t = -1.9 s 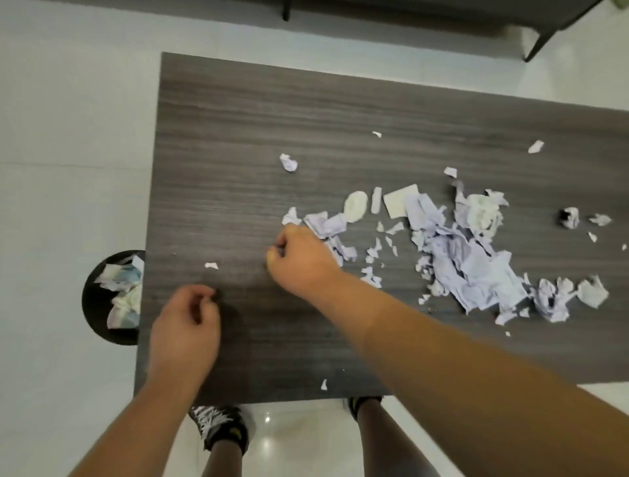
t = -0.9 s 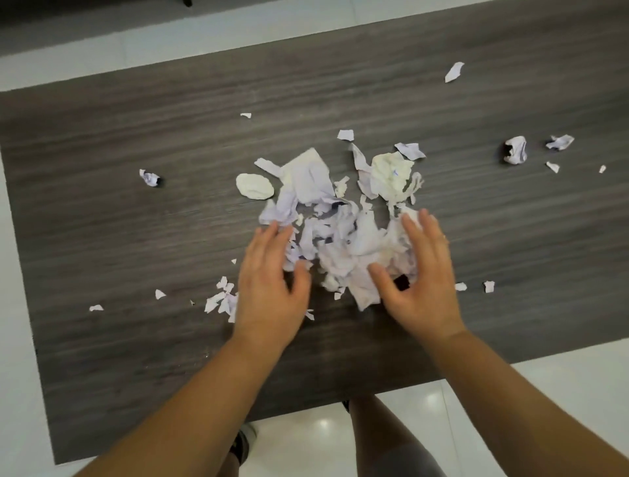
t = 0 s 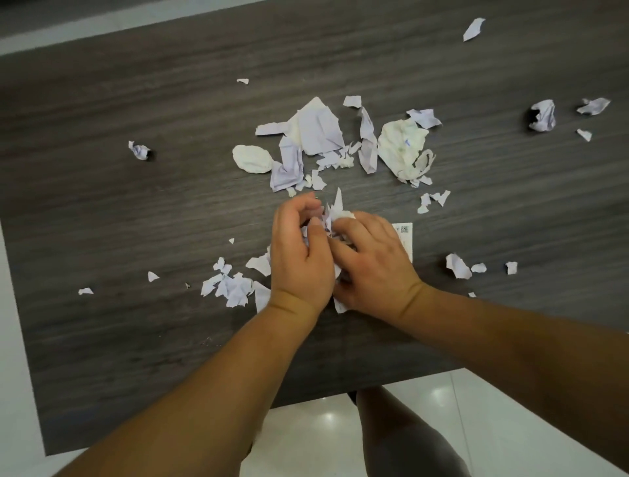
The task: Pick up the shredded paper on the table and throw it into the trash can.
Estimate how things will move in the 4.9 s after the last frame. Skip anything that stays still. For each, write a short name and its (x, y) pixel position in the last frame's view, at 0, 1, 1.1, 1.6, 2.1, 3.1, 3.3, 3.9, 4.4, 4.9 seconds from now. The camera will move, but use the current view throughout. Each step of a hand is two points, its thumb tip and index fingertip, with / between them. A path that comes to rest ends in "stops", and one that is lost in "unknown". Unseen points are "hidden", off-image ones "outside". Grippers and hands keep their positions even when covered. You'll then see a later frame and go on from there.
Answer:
bunch of torn paper scraps: (332, 231) (231, 202) (178, 208) outside (75, 307) (43, 325) stops
bunch of white and cream paper scraps: (327, 140) (327, 140) (327, 140) (327, 140) (327, 140) (327, 140) (327, 140) (347, 139) (348, 153) (311, 189)
left hand: (313, 220)/(322, 201) (66, 307)/(76, 291) (47, 320)/(50, 308) outside outside (61, 324)/(69, 317) (67, 295)/(73, 282) (137, 264)/(143, 252) (154, 275)/(148, 242) (193, 308)/(190, 263)
right hand: (332, 258)/(328, 238) (216, 220)/(230, 238) (171, 226)/(161, 256) outside (73, 322)/(89, 297) (127, 247)/(119, 258) (170, 181)/(177, 202) (276, 216)/(256, 181) (341, 119)/(357, 103) (297, 120)/(297, 96)

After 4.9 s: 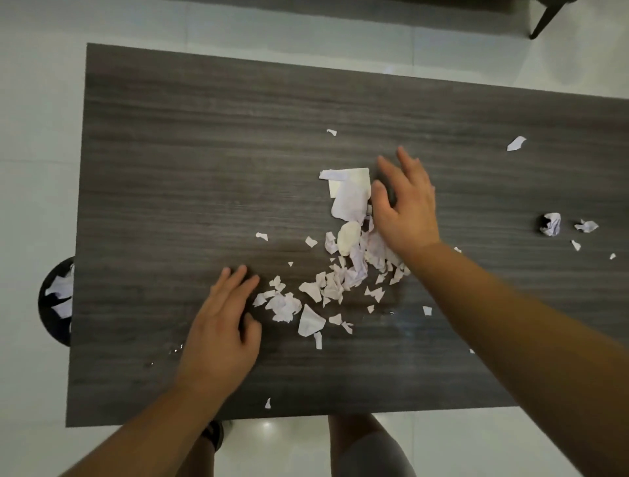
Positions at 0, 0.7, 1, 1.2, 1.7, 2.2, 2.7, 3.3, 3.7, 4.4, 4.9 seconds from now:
bunch of white and cream paper scraps: (359, 231) (352, 267) (344, 270) (327, 279) (316, 290) (326, 261) (353, 225) (45, 264) (46, 299) (100, 279) (98, 297)
left hand: (247, 316)/(252, 276) (211, 318)/(217, 291) (246, 338)/(252, 303) (270, 328)/(276, 299) (286, 321)/(300, 314) (247, 314)/(260, 307) (213, 303)/(221, 294) (0, 329)/(3, 311) outside outside outside
right hand: (379, 184)/(378, 161) (403, 244)/(412, 225) (339, 284)/(360, 239) (314, 338)/(327, 252) (302, 327)/(309, 287) (319, 277)/(320, 250) (344, 215)/(340, 215) (2, 255)/(2, 257) (33, 303)/(47, 296) (64, 306)/(99, 276) outside/(9, 303)

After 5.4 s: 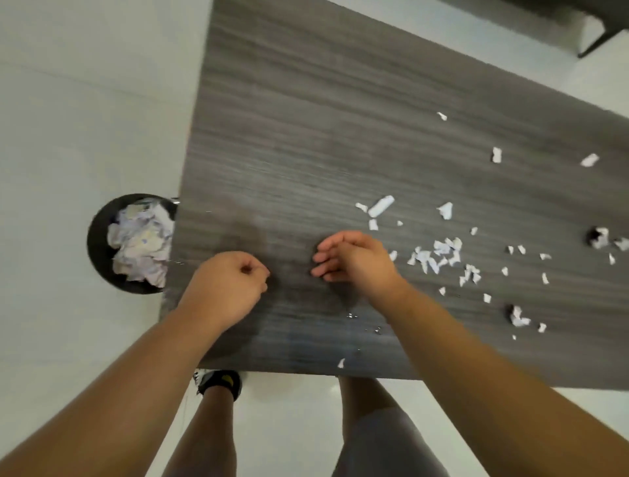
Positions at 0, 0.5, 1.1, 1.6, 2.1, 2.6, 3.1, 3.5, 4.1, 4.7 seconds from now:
bunch of small paper scraps: (442, 256) (442, 256) (437, 252) (444, 253) (449, 253) (456, 263) (463, 257) (451, 256) (449, 244) (430, 242)
left hand: (258, 266)/(268, 278) (351, 236)/(344, 249) (346, 239)/(344, 252) (342, 238)/(335, 248) (342, 237)/(337, 247) (335, 254)/(337, 257) (336, 265)/(338, 268) (335, 264)/(340, 268) (391, 257)/(393, 264) (381, 250)/(389, 259)
right hand: (341, 254)/(323, 255) (596, 215)/(585, 201) (544, 248)/(546, 231) (592, 316)/(590, 303) (477, 273)/(482, 249) (320, 345)/(336, 305) (412, 239)/(417, 228) (413, 336)/(454, 305) (532, 250)/(513, 250) (588, 235)/(611, 232)

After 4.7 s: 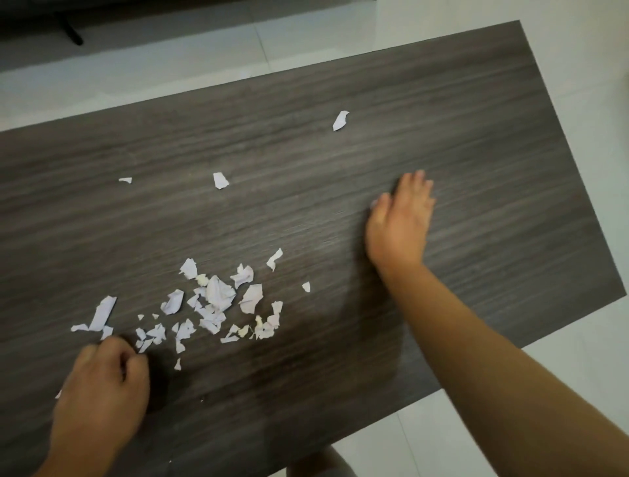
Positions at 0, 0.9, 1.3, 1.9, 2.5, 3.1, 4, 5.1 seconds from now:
bunch of small paper scraps: (218, 303) (175, 322) (186, 320) (186, 320) (191, 317) (156, 308) (142, 283) outside
left hand: (132, 359)/(136, 370) (132, 356)/(125, 371) (135, 363)/(134, 372) (18, 417)/(7, 370) (56, 385)/(58, 337) (35, 410)/(40, 371) outside outside
right hand: (388, 198)/(414, 178) (159, 270)/(161, 231) (113, 209)/(115, 169) (318, 217)/(333, 193) (227, 301)/(240, 264) (128, 336)/(137, 259) (122, 277)/(151, 297) outside

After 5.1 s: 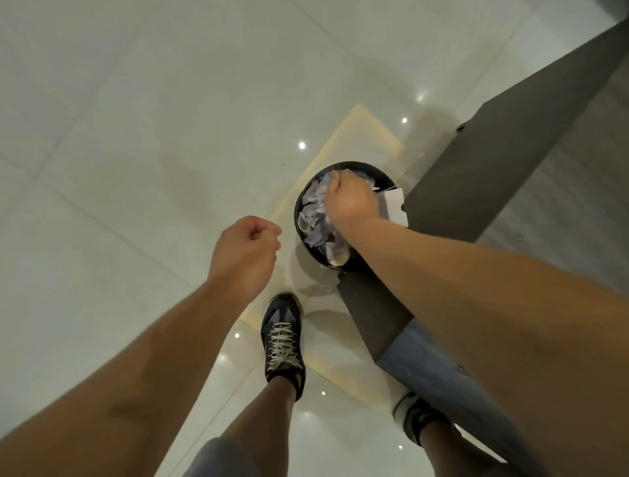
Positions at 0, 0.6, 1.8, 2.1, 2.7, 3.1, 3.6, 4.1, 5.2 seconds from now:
bunch of small paper scraps: (334, 189) (337, 193) (344, 209) stops
left hand: (262, 234)/(279, 230) (340, 226)/(356, 225) (386, 247)/(399, 232) (508, 319)/(509, 285) outside outside outside outside (616, 377)/(624, 316)
right hand: (339, 169)/(340, 188) (363, 169)/(358, 199) (476, 200)/(455, 190) (626, 316)/outside outside outside outside outside outside

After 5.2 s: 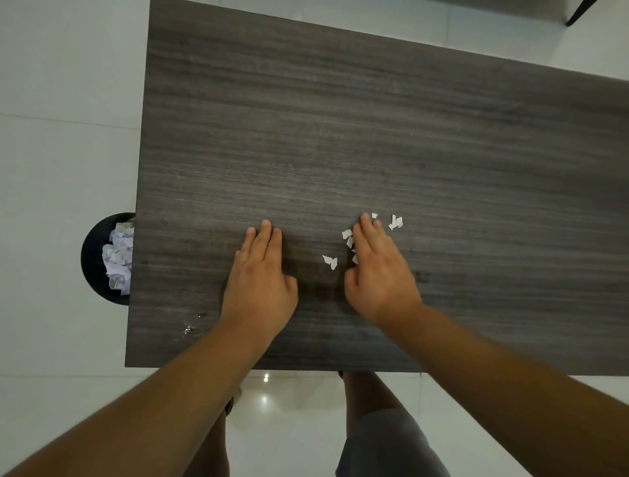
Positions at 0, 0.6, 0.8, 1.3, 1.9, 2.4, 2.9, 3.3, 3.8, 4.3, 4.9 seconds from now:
pinch of tiny paper scraps: (354, 240) (355, 242) (354, 242) (354, 251) (371, 255) (181, 214) (133, 245) hidden hidden hidden hidden
few tiny paper bits: hidden hidden hidden (352, 233) (352, 233) (352, 233) (352, 233) (352, 233) (352, 233) (347, 243) (350, 255)
left hand: (282, 270)/(272, 225) (281, 271)/(272, 225) (278, 267)/(270, 223) (244, 286)/(242, 257) (207, 295)/(218, 283) (173, 321)/(184, 315) (196, 330)/(198, 314) (195, 326)/(194, 305) (223, 331)/(195, 314) stops
right hand: (354, 265)/(360, 221) (328, 260)/(360, 228) (323, 264)/(354, 229) (348, 259)/(348, 248) (363, 262)/(352, 266) (145, 233)/(129, 236) (109, 257)/(112, 255) (78, 253)/(79, 261) (355, 255)/(354, 242) (366, 231)/(360, 223) (398, 242)/(396, 238)

